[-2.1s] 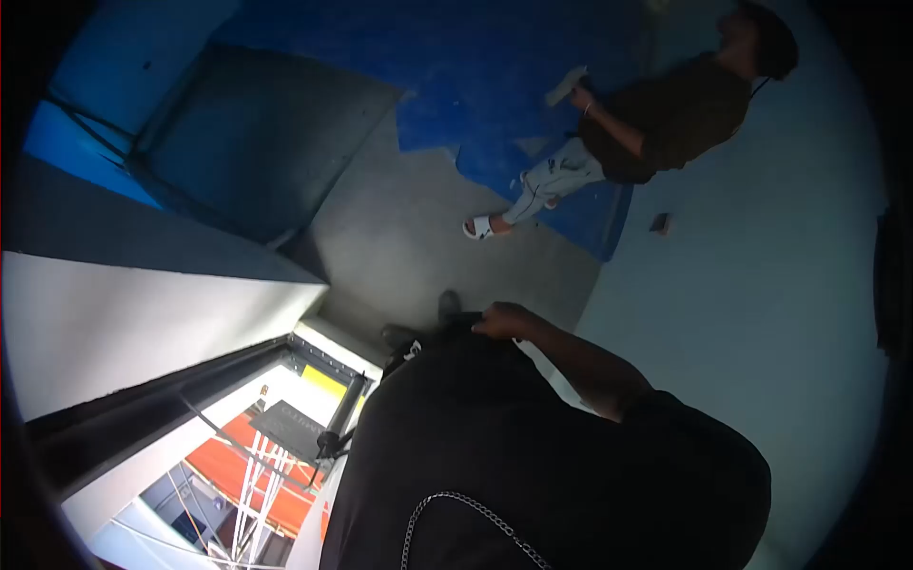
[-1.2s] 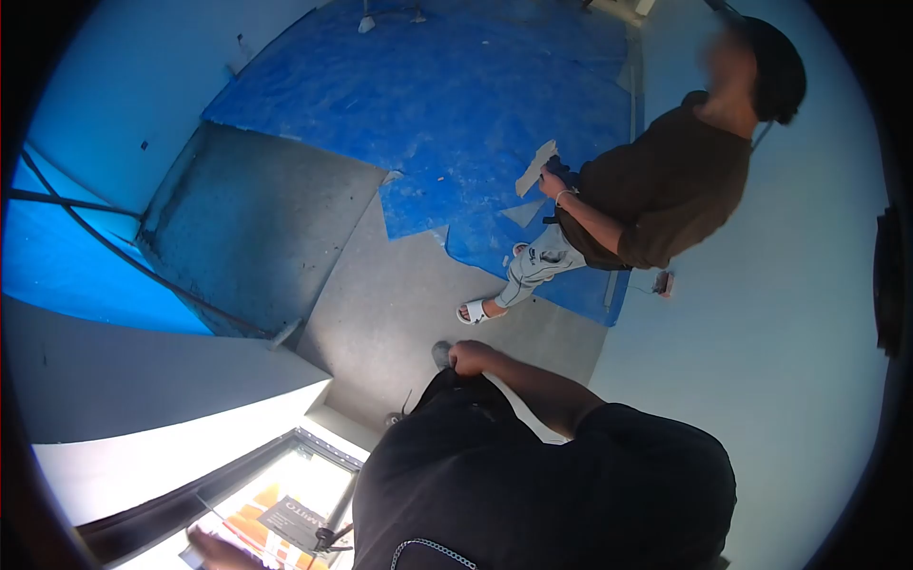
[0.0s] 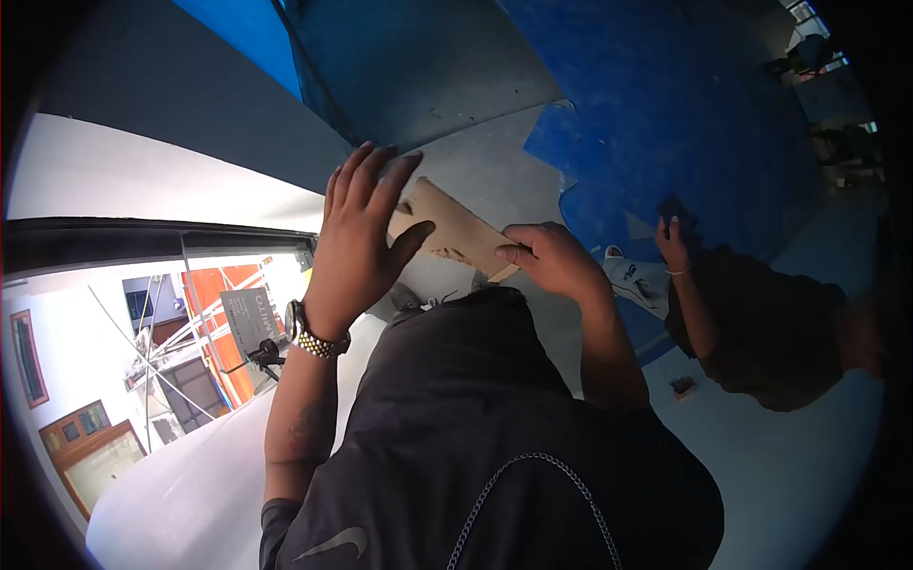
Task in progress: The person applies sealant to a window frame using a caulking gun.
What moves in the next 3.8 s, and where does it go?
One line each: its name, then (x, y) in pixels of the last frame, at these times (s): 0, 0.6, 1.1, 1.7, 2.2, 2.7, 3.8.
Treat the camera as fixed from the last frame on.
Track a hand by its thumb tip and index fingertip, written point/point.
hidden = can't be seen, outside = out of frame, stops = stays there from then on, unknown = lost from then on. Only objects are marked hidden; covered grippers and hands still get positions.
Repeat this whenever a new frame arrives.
brown cardboard sheet: (454, 231) (260, 240) (199, 282) (177, 307) (214, 290) (348, 260) (685, 230)
left hand: (415, 218)/(412, 162) (359, 203)/(359, 199) (307, 216)/(302, 215) (309, 257)/(304, 255) (306, 217)/(308, 214) (425, 198)/(418, 194) (664, 192)/(656, 177)
right hand: (501, 249)/(513, 246) (386, 215)/(406, 211) (331, 228)/(356, 221) (326, 253)/(336, 248) (342, 234)/(354, 229) (435, 230)/(451, 207) (672, 302)/(662, 294)

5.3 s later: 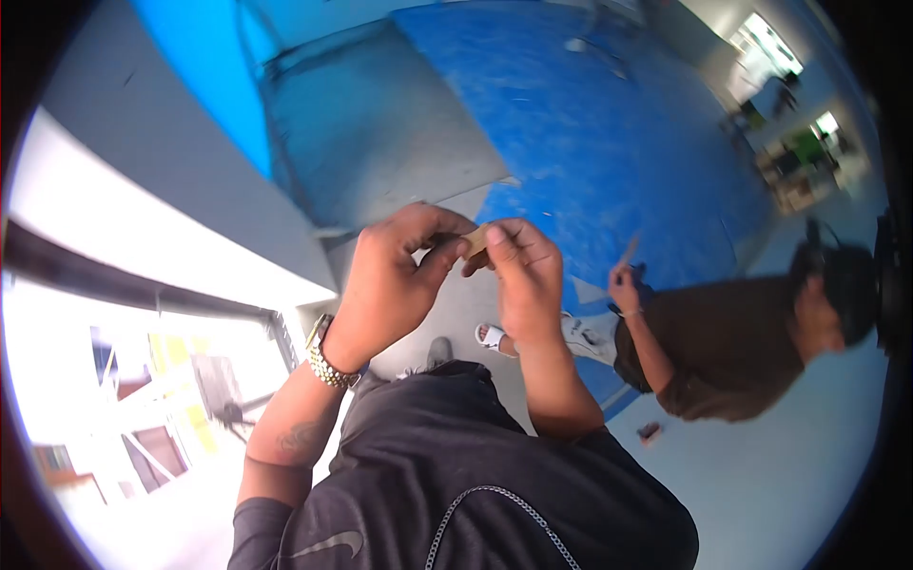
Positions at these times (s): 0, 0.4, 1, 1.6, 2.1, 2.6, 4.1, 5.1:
small folded cardboard shim: (475, 241) (247, 296) (159, 393) (150, 441) (167, 440) (162, 447) (177, 443) (183, 450)
left hand: (450, 243)/(452, 230) (239, 300)/(229, 283) (160, 396)/(157, 396) (153, 440)/(153, 446) (167, 441)/(168, 446) (162, 446)/(168, 446) (182, 443)/(177, 446) (186, 452)/(181, 455)
right hand: (485, 231)/(473, 233) (248, 272)/(245, 287) (159, 390)/(164, 390) (146, 434)/(146, 436) (168, 428)/(167, 431) (163, 437)/(162, 437) (176, 437)/(178, 436) (181, 444)/(182, 446)

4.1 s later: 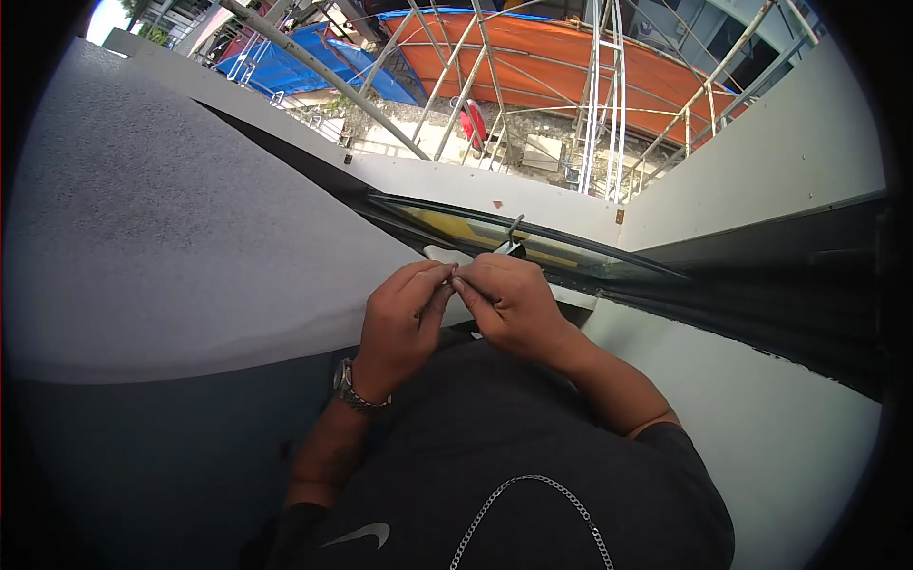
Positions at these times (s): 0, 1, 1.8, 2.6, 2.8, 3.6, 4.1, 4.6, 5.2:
small folded cardboard shim: (454, 274) (430, 293) (458, 301) (463, 285) (497, 254) (450, 279) stops
left hand: (449, 287)/(449, 269) (425, 300)/(423, 288) (451, 310)/(445, 300) (457, 286)/(459, 288) (451, 273)/(451, 279) (441, 278)/(443, 265) (446, 290)/(449, 271) (441, 285)/(441, 256) (453, 294)/(444, 271)
right hand: (464, 285)/(465, 285) (441, 301)/(440, 293) (469, 311)/(469, 302) (470, 298)/(477, 291) (508, 262)/(513, 256) (458, 289)/(457, 265) (461, 286)/(461, 271) (458, 280)/(453, 264) (466, 278)/(458, 264)

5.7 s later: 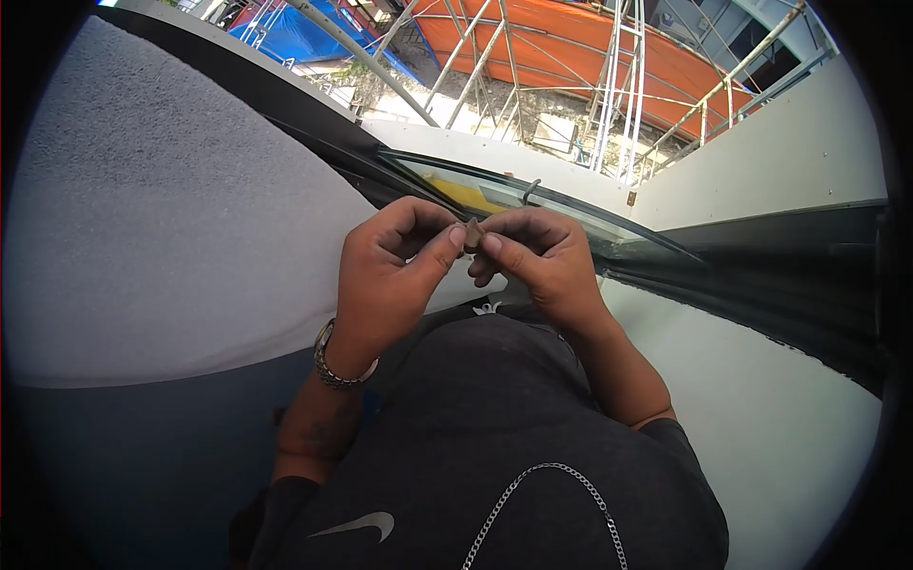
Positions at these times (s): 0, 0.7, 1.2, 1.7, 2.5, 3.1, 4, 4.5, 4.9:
small folded cardboard shim: (472, 235) (473, 249) (466, 228) (446, 213) (461, 230) (428, 194) (466, 245) (432, 209) (438, 228)
left hand: (461, 233)/(460, 233) (465, 258)/(456, 251) (454, 219)/(463, 233) (434, 199)/(437, 200) (457, 226)/(451, 229) (416, 185)/(426, 190) (460, 249)/(455, 258) (414, 200)/(426, 213) (422, 224)/(430, 227)
right hand: (488, 241)/(479, 231) (485, 268)/(498, 266) (469, 244)/(488, 244) (621, 130)/(618, 125) (477, 245)/(482, 234) (469, 241)/(482, 228) (485, 260)/(491, 254) (498, 206)/(503, 194) (493, 224)/(486, 191)

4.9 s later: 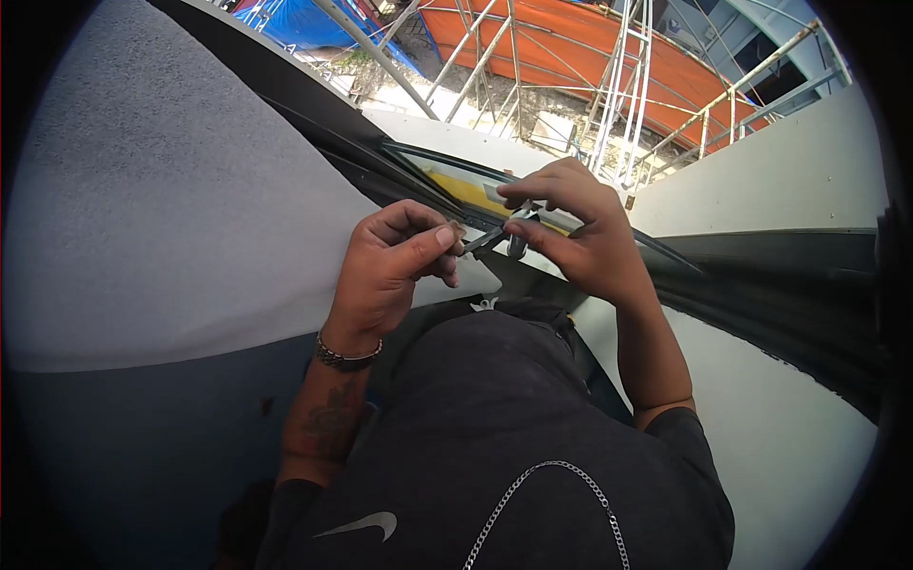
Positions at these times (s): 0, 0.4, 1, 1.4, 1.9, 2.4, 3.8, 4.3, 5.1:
small folded cardboard shim: (456, 229) (470, 243) (446, 243) (408, 205) (410, 166) (401, 161) (402, 160) (422, 213) (460, 271)
left hand: (441, 225)/(448, 227) (463, 252)/(470, 243) (442, 252)/(443, 250) (371, 217)/(372, 211) (203, 210)/(178, 186) (275, 218)/(254, 180) (281, 197)/(259, 176) (332, 221)/(303, 195) (449, 269)/(448, 267)
right hand: (514, 229)/(509, 195) (478, 255)/(480, 240) (458, 256)/(449, 245) (414, 206)/(413, 201) (415, 168)/(414, 171) (402, 159)/(397, 165) (405, 162)/(399, 165) (428, 215)/(427, 213) (469, 280)/(472, 266)

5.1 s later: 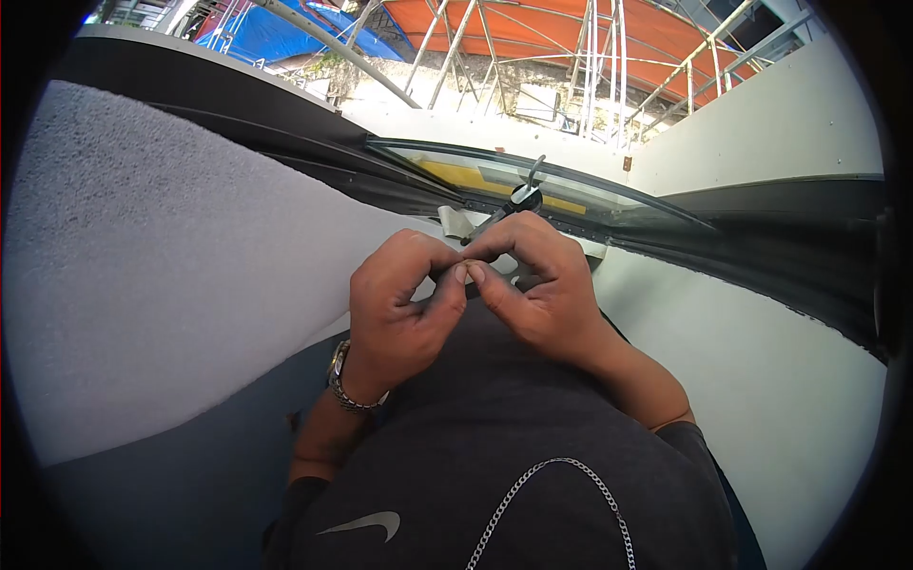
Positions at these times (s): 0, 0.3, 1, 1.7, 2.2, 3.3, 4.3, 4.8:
small folded cardboard shim: (466, 268) (457, 262) (412, 169) (381, 154) (379, 151) hidden hidden hidden
left hand: (453, 267)/(452, 266) (449, 259)/(449, 271) (349, 214)/(359, 212) (306, 225)/(322, 219) (306, 226)/(322, 221) (308, 228)/(323, 220) (360, 238)/(365, 236) (397, 265)/(393, 273)
right hand: (477, 276)/(478, 260) (472, 276)/(475, 260) (415, 182)/(415, 175) (382, 152)/(380, 160) (382, 151)/(379, 156) (391, 152)/(378, 155) (532, 316)/(534, 315) (492, 410)/(487, 407)

